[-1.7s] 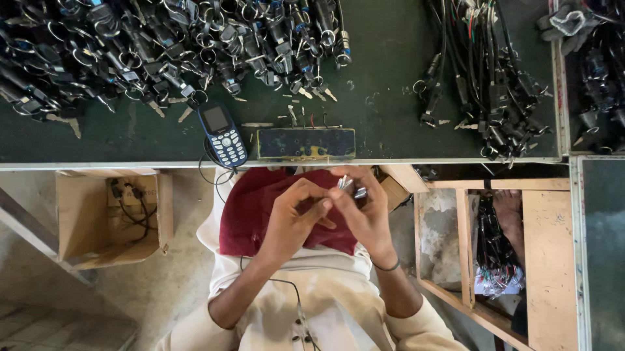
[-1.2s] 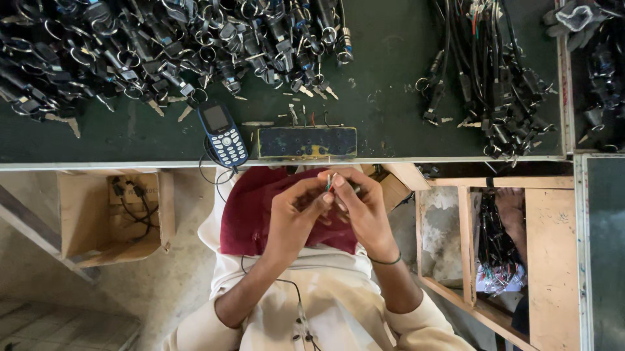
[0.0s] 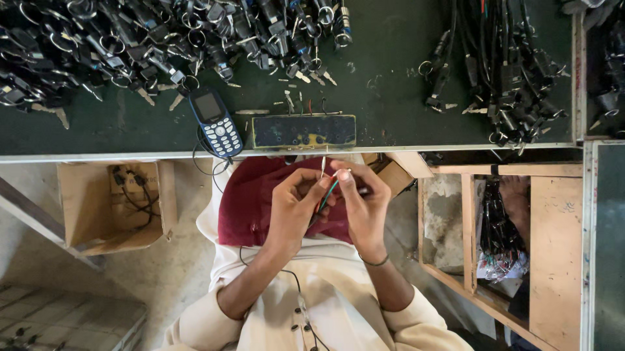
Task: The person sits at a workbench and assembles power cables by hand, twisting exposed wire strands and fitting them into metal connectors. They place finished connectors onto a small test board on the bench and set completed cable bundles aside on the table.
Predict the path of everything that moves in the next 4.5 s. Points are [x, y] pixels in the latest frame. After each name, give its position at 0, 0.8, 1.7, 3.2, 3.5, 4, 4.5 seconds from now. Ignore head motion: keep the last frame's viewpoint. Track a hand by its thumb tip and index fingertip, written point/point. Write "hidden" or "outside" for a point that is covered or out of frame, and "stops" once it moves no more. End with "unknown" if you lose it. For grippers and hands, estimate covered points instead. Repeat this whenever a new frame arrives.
black ignition switch with cable: [323, 200] [332, 192] [330, 191] [305, 204] stops
left hand: [324, 181]/[326, 181] [334, 190]/[334, 189] [328, 189]/[330, 189] [308, 165]/[307, 173] [312, 160]/[310, 169] [315, 154]/[310, 161] [298, 157]/[295, 162]
right hand: [342, 170]/[336, 165] [343, 172]/[331, 171] [338, 177]/[324, 173] [339, 165]/[327, 165] [339, 164]/[331, 168] [329, 157]/[324, 167] [315, 153]/[312, 158]

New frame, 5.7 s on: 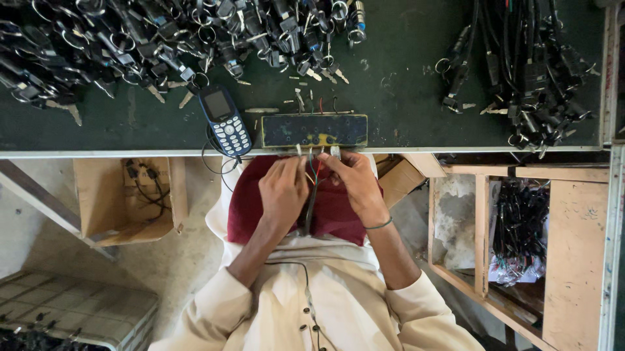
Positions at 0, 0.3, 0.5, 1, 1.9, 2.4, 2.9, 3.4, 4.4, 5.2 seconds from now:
black-headed keys on a ring: hidden hidden hidden hidden [363, 209] [376, 204] [393, 167] [390, 176] [378, 207] [457, 173]
left hand: [303, 163]/[303, 162] [302, 163]/[298, 171] [303, 165]/[298, 173] [302, 156]/[304, 166] [326, 219]/[354, 195] [343, 215]/[339, 199] [356, 215]/[350, 193] [349, 207]/[344, 188] [346, 225]/[348, 205] outside
right hand: [325, 156]/[321, 159] [325, 156]/[322, 159] [326, 156]/[322, 158] [334, 209]/[316, 200] [350, 217]/[337, 194] [383, 212]/[378, 192] [401, 180]/[398, 147] [388, 180]/[399, 151] [374, 219]/[367, 197] [495, 164]/[473, 160]

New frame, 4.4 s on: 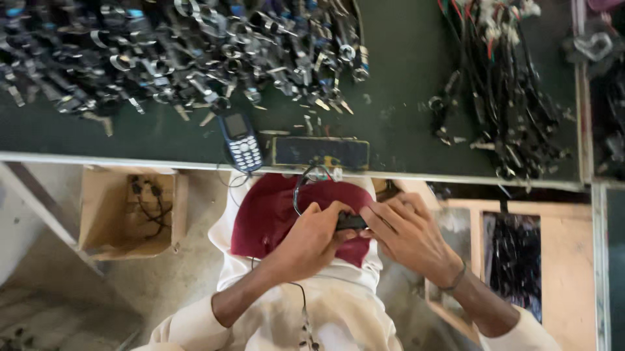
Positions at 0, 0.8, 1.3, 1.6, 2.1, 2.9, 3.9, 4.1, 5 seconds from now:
black ignition switch with cable: hidden hidden [515, 73] [535, 60] [492, 136] [319, 200] [329, 203] stops
black-headed keys on a ring: [376, 222] [447, 193] hidden hidden hidden hidden hidden hidden hidden
left hand: [346, 238]/[348, 220] outside [260, 172]/[268, 171] [286, 210]/[298, 207] [340, 175]/[341, 136] [311, 177]/[321, 190] [333, 206]/[334, 205] [329, 204]/[331, 205] [325, 206]/[329, 202]
right hand: [372, 234]/[367, 212] [479, 186]/[461, 182] [485, 51]/[513, 37] [531, 30]/[539, 33] [471, 143]/[483, 131] [358, 178]/[348, 173] [337, 188]/[331, 187] [335, 191]/[330, 193] [334, 195]/[332, 199]

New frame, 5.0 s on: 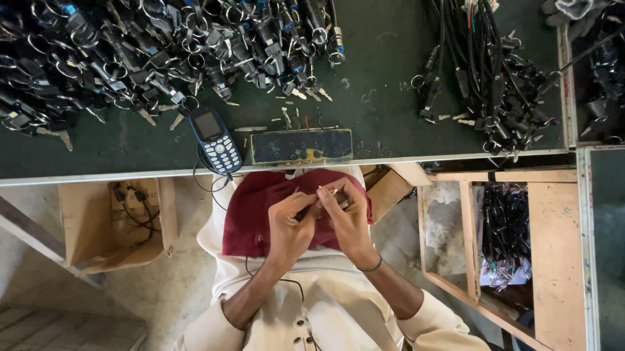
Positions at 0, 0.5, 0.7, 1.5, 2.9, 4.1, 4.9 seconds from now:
black ignition switch with cable: [320, 203] [318, 205] [316, 208] [303, 215] [309, 217] [306, 216] [301, 218]
left hand: [317, 204]/[320, 199] [316, 203]/[317, 200] [316, 203]/[318, 201] [309, 181]/[310, 186] [299, 176]/[299, 178] [293, 175]/[290, 178] [309, 189]/[315, 198]
right hand: [324, 191]/[323, 194] [322, 193]/[323, 199] [329, 194]/[325, 193] [337, 190]/[328, 183] [311, 172]/[311, 180] [311, 172]/[309, 177] [318, 172]/[312, 183]

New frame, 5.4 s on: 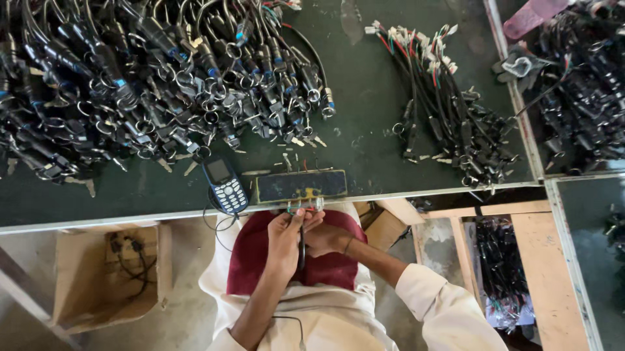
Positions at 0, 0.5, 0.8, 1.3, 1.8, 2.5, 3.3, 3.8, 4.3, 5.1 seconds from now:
black ignition switch with cable: [302, 252] [306, 245] [317, 264] [347, 255] [337, 254] [312, 238] [324, 252] [323, 250] [318, 246] [335, 248]
black-headed keys on a ring: hidden hidden hidden [398, 249] [396, 241] [480, 169] [393, 221] [385, 226] [361, 226] [371, 222]
left hand: [301, 210]/[308, 217] [300, 204]/[308, 211] [298, 204]/[306, 213] [314, 241]/[297, 226] [374, 263]/[368, 243] [344, 239]/[341, 223] [360, 262]/[357, 241] [351, 258]/[350, 237] [348, 255]/[345, 234] [341, 258]/[346, 241]
right hand: [307, 252]/[302, 246] [304, 260]/[295, 245] [349, 271]/[339, 250] [382, 259]/[372, 247] [393, 246]/[380, 234] [458, 180]/[445, 180] [394, 222]/[396, 194] [387, 230]/[387, 206] [360, 234]/[358, 214] [373, 227]/[367, 202]

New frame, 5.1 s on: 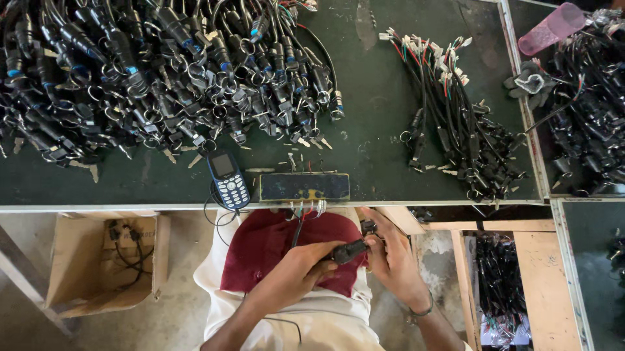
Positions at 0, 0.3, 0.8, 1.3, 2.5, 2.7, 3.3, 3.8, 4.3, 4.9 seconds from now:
black ignition switch with cable: [330, 255] [332, 255] [333, 262] [339, 264] [338, 263] [332, 262] [328, 259] [329, 252] [353, 244] [334, 276]
black-headed keys on a ring: [369, 232] [372, 232] [383, 234] [394, 236] [382, 230] [371, 239] [371, 253] [373, 228] [371, 268] [357, 273]
left hand: [335, 266]/[342, 249] [334, 265]/[342, 243] [294, 216]/[286, 219] [300, 214]/[298, 215] [313, 229]/[304, 218] [364, 275]/[355, 246] [354, 266]/[342, 258] [351, 259]/[344, 229] [325, 272]/[342, 245] [350, 286]/[334, 266]
right hand: [371, 237]/[367, 211] [374, 235]/[369, 211] [385, 232]/[382, 210] [391, 234]/[389, 212] [378, 237]/[380, 213] [373, 241]/[371, 218] [364, 248]/[358, 221] [383, 231]/[376, 210] [365, 266]/[356, 264] [360, 281]/[355, 262]

